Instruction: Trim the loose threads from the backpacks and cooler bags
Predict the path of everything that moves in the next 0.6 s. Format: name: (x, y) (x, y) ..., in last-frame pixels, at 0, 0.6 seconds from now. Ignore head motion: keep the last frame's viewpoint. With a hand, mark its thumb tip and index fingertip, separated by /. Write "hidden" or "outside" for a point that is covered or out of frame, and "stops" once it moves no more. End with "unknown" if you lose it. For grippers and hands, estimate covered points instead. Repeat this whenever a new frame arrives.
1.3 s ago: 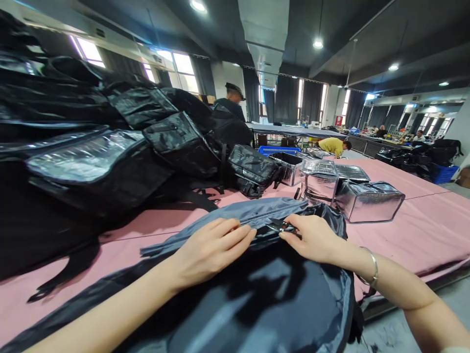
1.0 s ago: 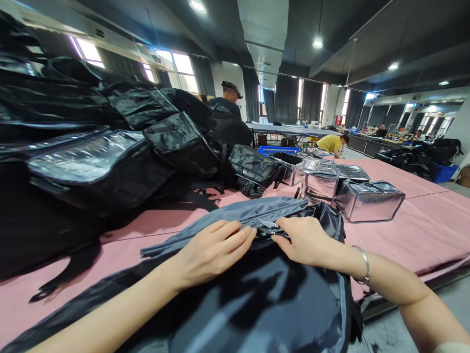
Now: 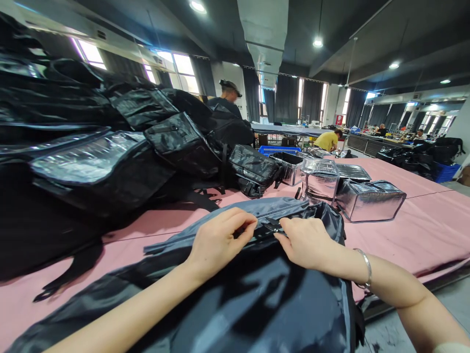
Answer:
camouflage backpack with gray lining: (239, 282) (250, 276)
thread snips with red ribbon: (275, 227) (318, 199)
left hand: (254, 225)/(254, 228) (242, 219)/(238, 222)
right hand: (277, 236)/(283, 233) (315, 188)/(312, 197)

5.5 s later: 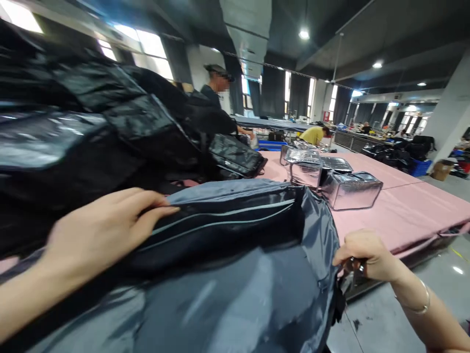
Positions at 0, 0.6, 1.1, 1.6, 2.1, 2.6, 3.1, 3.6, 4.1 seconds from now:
camouflage backpack with gray lining: (213, 270) (222, 250) (221, 263) (219, 262) (217, 263) (212, 262) stops
thread snips with red ribbon: (355, 265) (319, 260) (288, 273) (284, 270) (268, 291) (273, 278) (270, 281) (263, 283) (261, 283)
right hand: (342, 259)/(339, 267) (309, 258)/(309, 263) (281, 272)/(279, 271) (284, 268)/(276, 269) (271, 294)/(265, 284) (268, 286)/(271, 278) (265, 289)/(268, 281) (257, 293)/(262, 285) (257, 290)/(263, 287)

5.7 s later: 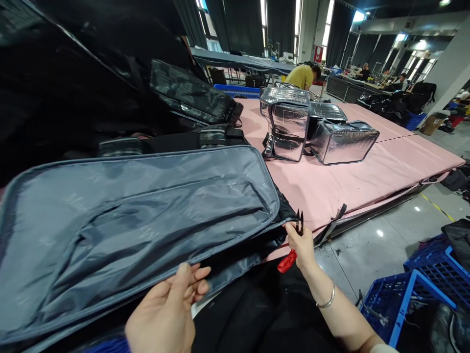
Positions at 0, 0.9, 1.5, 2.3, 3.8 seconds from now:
camouflage backpack with gray lining: (143, 226) (147, 223) (166, 227) (194, 213) (184, 221)
thread snips with red ribbon: (300, 225) (297, 236) (301, 229) (304, 232) (292, 204)
left hand: (193, 262)/(194, 272) (193, 259)/(191, 270) (139, 300)/(149, 297) (154, 334)/(148, 343) (134, 259)/(55, 273)
right hand: (289, 223)/(287, 226) (285, 237)/(289, 240) (289, 230)/(295, 235) (293, 232)/(300, 235) (285, 206)/(286, 200)

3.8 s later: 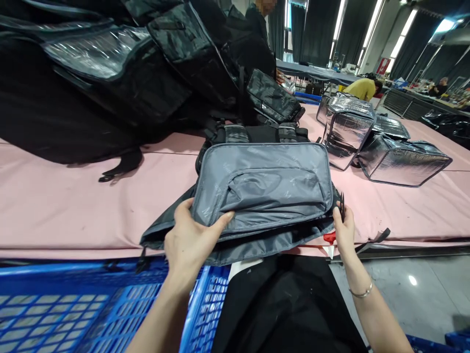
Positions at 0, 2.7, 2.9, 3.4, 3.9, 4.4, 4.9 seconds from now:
camouflage backpack with gray lining: (261, 194) (254, 190) (254, 193) (254, 193) (261, 232) (262, 232) (267, 218)
thread snips with red ribbon: (342, 209) (341, 200) (335, 200) (335, 200) (337, 213) (339, 225) (354, 214)
left hand: (230, 211)/(192, 203) (221, 204)/(199, 205) (220, 207)/(199, 208) unknown
right hand: (337, 209)/(335, 204) (333, 202)/(331, 200) (328, 202)/(334, 211) (327, 202)/(336, 212) unknown

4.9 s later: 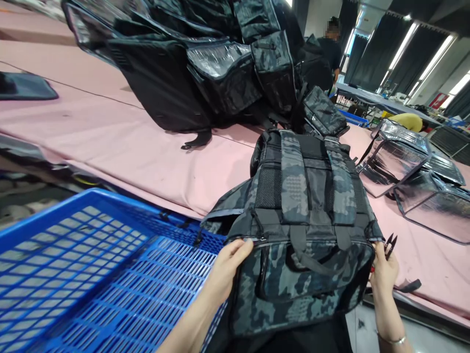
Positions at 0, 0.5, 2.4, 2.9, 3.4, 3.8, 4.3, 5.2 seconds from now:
camouflage backpack with gray lining: (305, 221) (305, 220) (298, 194) (296, 200) (309, 201) (297, 200) (284, 192) (287, 193)
thread snips with red ribbon: (389, 248) (305, 278) hidden (376, 247) (401, 248) (373, 267) (350, 270) (347, 265)
left hand: (257, 242)/(257, 247) (279, 261)/(282, 260) unknown
right hand: (380, 242)/(376, 243) (301, 284)/(305, 279) (281, 258)/(271, 253) (371, 242)/(371, 238) (389, 241)/(388, 245) (365, 261)/(364, 269) (341, 265)/(344, 260) (338, 260)/(340, 263)

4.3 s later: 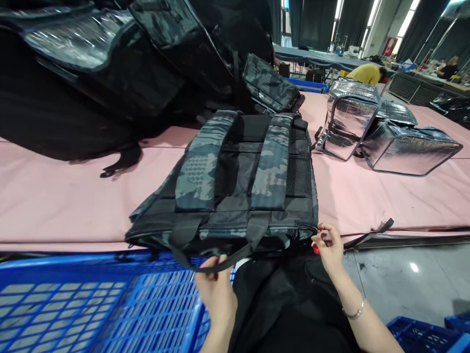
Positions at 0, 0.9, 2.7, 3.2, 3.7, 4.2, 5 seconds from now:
camouflage backpack with gray lining: (235, 188) (236, 189) (248, 186) (246, 188) (241, 204) (236, 193) (238, 194)
thread snips with red ribbon: (325, 238) (319, 235) (330, 194) (331, 168) (341, 207) (284, 231) (247, 241)
left hand: (228, 255)/(216, 255) (304, 259)/(302, 269) (188, 198)/(184, 183) (190, 208)/(184, 185) (159, 250)/(168, 247) (231, 243)/(240, 231) (244, 251)/(248, 259)
right hand: (315, 237)/(318, 231) (310, 234)/(313, 236) (319, 189)/(323, 205) (316, 170)/(315, 178) (326, 215)/(319, 213) (286, 236)/(282, 229) (249, 243)/(247, 245)

